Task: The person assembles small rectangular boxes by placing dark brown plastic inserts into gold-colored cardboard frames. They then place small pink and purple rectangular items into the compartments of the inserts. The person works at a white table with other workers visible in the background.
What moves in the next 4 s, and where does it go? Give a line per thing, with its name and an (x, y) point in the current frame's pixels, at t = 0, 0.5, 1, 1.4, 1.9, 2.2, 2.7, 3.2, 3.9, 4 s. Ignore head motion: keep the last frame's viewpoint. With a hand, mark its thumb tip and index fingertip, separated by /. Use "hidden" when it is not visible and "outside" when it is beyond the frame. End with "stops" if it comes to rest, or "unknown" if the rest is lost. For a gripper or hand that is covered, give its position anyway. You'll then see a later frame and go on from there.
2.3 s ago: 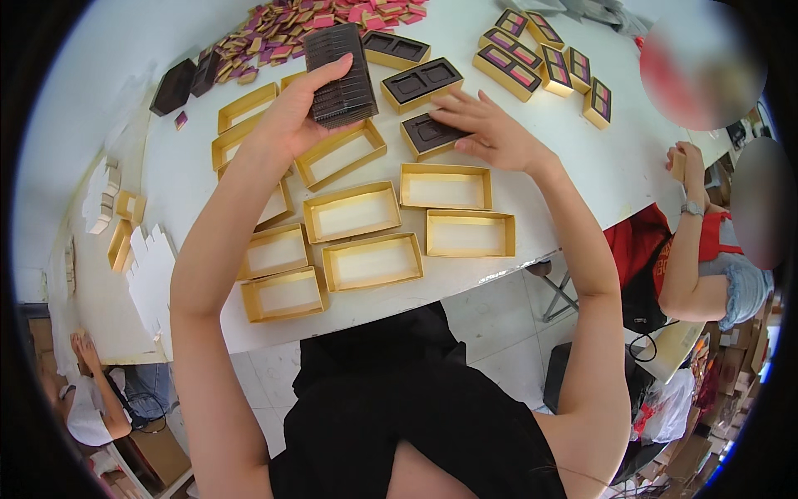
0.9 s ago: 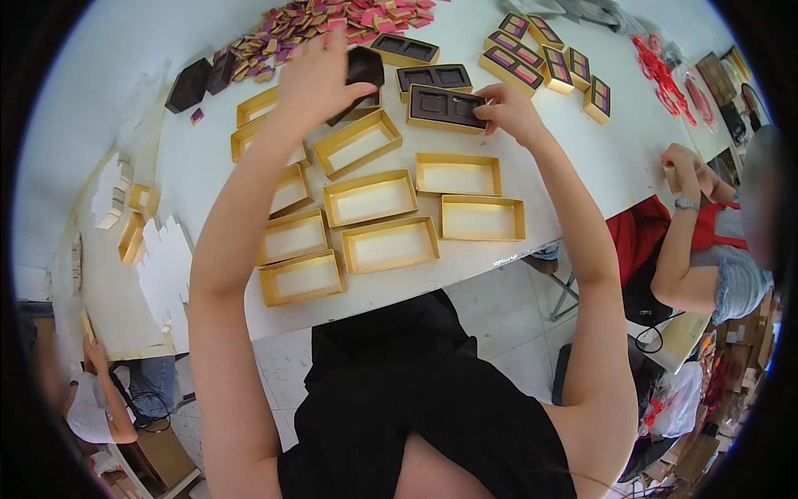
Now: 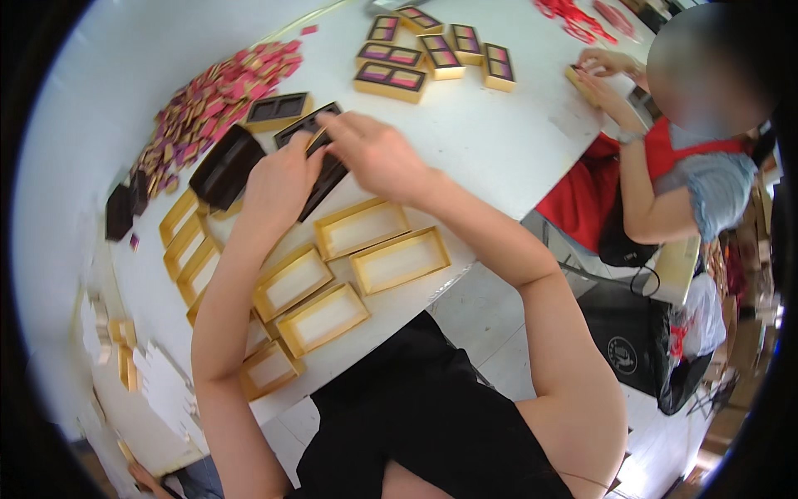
stack of dark brown plastic inserts: (227, 166) (227, 166) (230, 171) (212, 141) (326, 183) (254, 234) (270, 207) (277, 210) (279, 196) (279, 199)
dark brown plastic insert: (323, 176) (321, 194) (324, 171) (317, 169) stops
dark brown plastic insert: hidden hidden hidden hidden hidden (381, 211) (354, 198) (364, 189) (359, 186) (356, 190)
gold cardboard box: (362, 227) (362, 227) (362, 227) (362, 227) (362, 227) (362, 227) (362, 227) (366, 208) (363, 201) (360, 205)
left hand: (321, 152)/(305, 145) (329, 158)/(314, 152) (234, 185)/(214, 156) (235, 166)/(218, 129) (318, 168)/(287, 122) (226, 195)/(271, 190) (254, 171)/(278, 171) (260, 176)/(287, 173) (267, 173)/(292, 163) (266, 171)/(292, 161)
right hand: (332, 151)/(319, 119) (347, 146)/(333, 127) (358, 154)/(363, 151) (337, 134)/(352, 100) (361, 182)/(359, 126) (389, 234)/(371, 188) (365, 206)/(343, 170) (377, 165)/(385, 164) (369, 186)/(358, 170) (363, 190)/(351, 172)

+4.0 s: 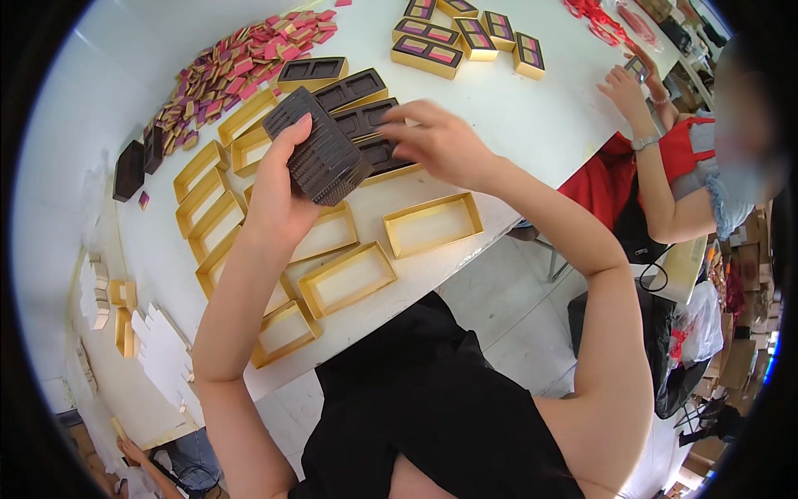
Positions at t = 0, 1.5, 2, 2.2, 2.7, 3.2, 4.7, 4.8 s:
stack of dark brown plastic inserts: (317, 146) (330, 244) (327, 243) (324, 243) (322, 244) (322, 242) (311, 251) (310, 256)
dark brown plastic insert: (387, 153) (376, 122) stops
gold cardboard box: (390, 167) (378, 133) stops
dark brown plastic insert: hidden (419, 221) (419, 218) (422, 224) (420, 221) (414, 213) (405, 198) (414, 194)
gold cardboard box: (433, 225) (433, 225) (433, 225) (433, 225) (433, 225) (415, 220) (399, 207) (409, 204)
left hand: (307, 117)/(331, 113) (306, 213)/(339, 213) (297, 213)/(339, 211) (293, 215)/(336, 212) (287, 216)/(329, 211) (287, 216)/(329, 211) (284, 228)/(322, 217) (280, 236)/(319, 220)
right hand: (395, 152)/(385, 133) (427, 242)/(408, 196) (423, 247)/(397, 225) (452, 239)/(410, 215) (469, 218)/(443, 200) (464, 209)/(452, 205) (389, 214)/(371, 165) (358, 171)/(339, 133)

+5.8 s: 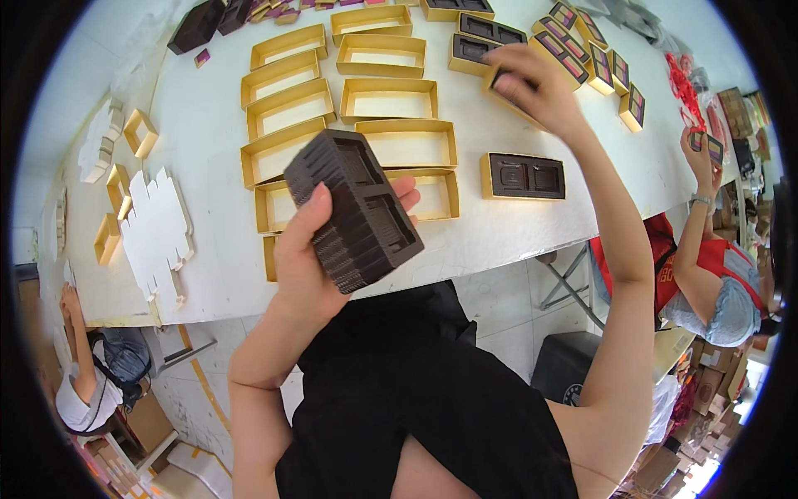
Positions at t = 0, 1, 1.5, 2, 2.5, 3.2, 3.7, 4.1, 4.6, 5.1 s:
stack of dark brown plastic inserts: (353, 210) (293, 228) (304, 211) (301, 216) (306, 211) (308, 201) (323, 149) (315, 100) (334, 102) (336, 106)
dark brown plastic insert: (515, 91) (558, 117) stops
gold cardboard box: (515, 102) (553, 122) stops
dark brown plastic insert: hidden (469, 148) (404, 193) (409, 200) stops
left hand: (317, 180)/(374, 161) (286, 229)/(307, 168) (279, 188)/(320, 171) (276, 194)/(318, 166) (281, 187)/(327, 171) (287, 177)/(322, 160) (340, 158)/(338, 122) (300, 55)/(339, 62) (314, 61)/(340, 65) (321, 63)/(347, 66)
right hand: (501, 77)/(496, 62) (471, 192)/(479, 128) (423, 221)/(397, 197) (422, 227)/(401, 178) (417, 218)/(398, 168) (417, 236)/(390, 184) (362, 161)/(358, 108) (430, 128)/(416, 101) (433, 138)/(408, 106) (462, 137)/(444, 129)

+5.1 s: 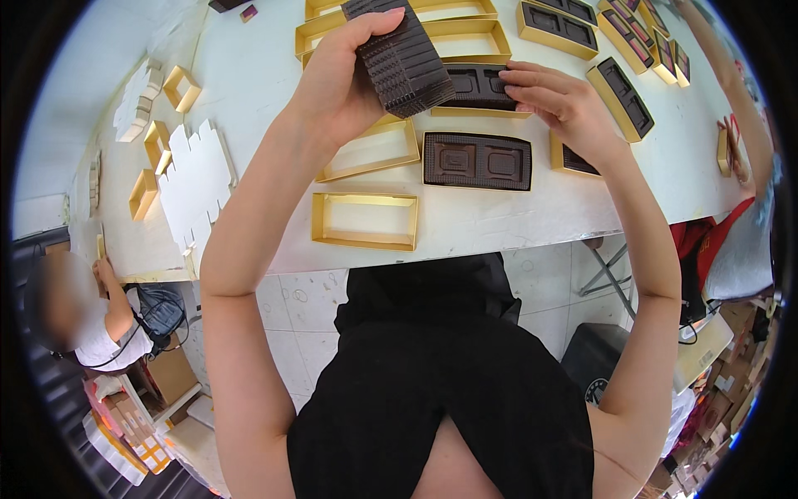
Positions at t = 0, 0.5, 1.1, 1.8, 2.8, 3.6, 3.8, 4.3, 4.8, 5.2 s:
stack of dark brown plastic inserts: (401, 56) (407, 18) outside (408, 4) outside outside outside outside outside outside
dark brown plastic insert: hidden hidden hidden hidden outside (459, 0) (460, 6) stops
left hand: (387, 11)/(413, 17) (415, 1)/outside outside outside outside outside outside outside outside outside
right hand: (528, 103)/(511, 93) (443, 21)/(439, 3) (477, 58)/(467, 35) (506, 43)/(495, 32) outside outside outside outside outside outside

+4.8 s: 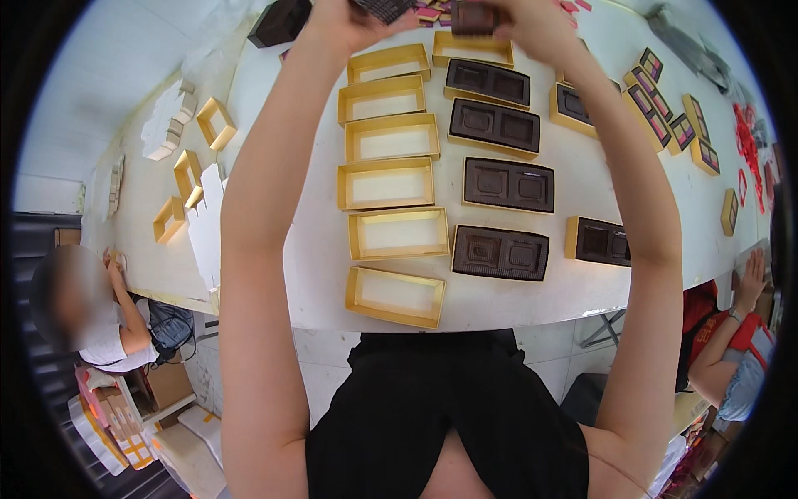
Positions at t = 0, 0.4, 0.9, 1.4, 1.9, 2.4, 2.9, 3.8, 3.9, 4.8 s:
stack of dark brown plastic inserts: (384, 7) (433, 15) (435, 18) (454, 11) (299, 37) (324, 49) (331, 50) (330, 48) (321, 50) (325, 77)
dark brown plastic insert: (480, 17) (470, 42) stops
left hand: outside outside outside outside (265, 4)/(294, 5) (304, 24)/(328, 34) (308, 21)/(327, 28) (293, 7)/(319, 14) (287, 10)/(314, 14) (303, 59)/(329, 60)
right hand: (498, 25)/(481, 5) (483, 36)/(486, 35) (505, 36)/(503, 29) (493, 1)/(500, 9) (384, 2)/outside (400, 52)/(403, 41) (410, 40)/(420, 33) (326, 3)/(316, 23) (318, 4)/(305, 23) (387, 88)/(381, 62)

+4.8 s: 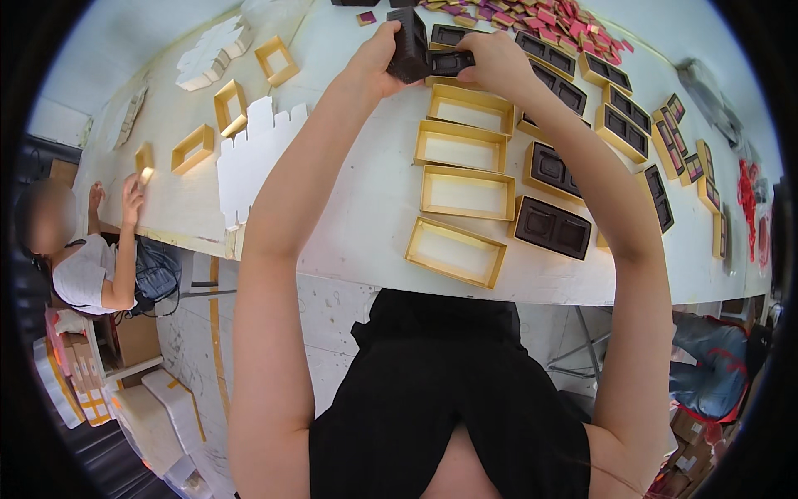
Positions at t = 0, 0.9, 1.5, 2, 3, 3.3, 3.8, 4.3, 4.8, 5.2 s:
stack of dark brown plastic inserts: (409, 45) (410, 42) (443, 34) (400, 42) (410, 63) (407, 60) (419, 61) (438, 57) (387, 105) (389, 102)
dark brown plastic insert: hidden hidden hidden (482, 90) (468, 101) stops
left hand: (395, 21)/(415, 31) (395, 15)/(410, 22) (429, 4)/(433, 10) (379, 40)/(384, 45) (393, 56)/(404, 62) (391, 58)/(404, 64) (401, 54)/(413, 61) (390, 40)/(397, 42) (380, 112)/(389, 110) (380, 109)/(388, 115)
right hand: (463, 70)/(462, 47) (481, 63)/(483, 56) (455, 14)/(439, 21) (509, 106)/(502, 72) (496, 90)/(491, 78) (498, 85)/(504, 80) (494, 87)/(497, 82) (442, 41)/(436, 27) (491, 153)/(475, 118) (497, 114)/(500, 100)

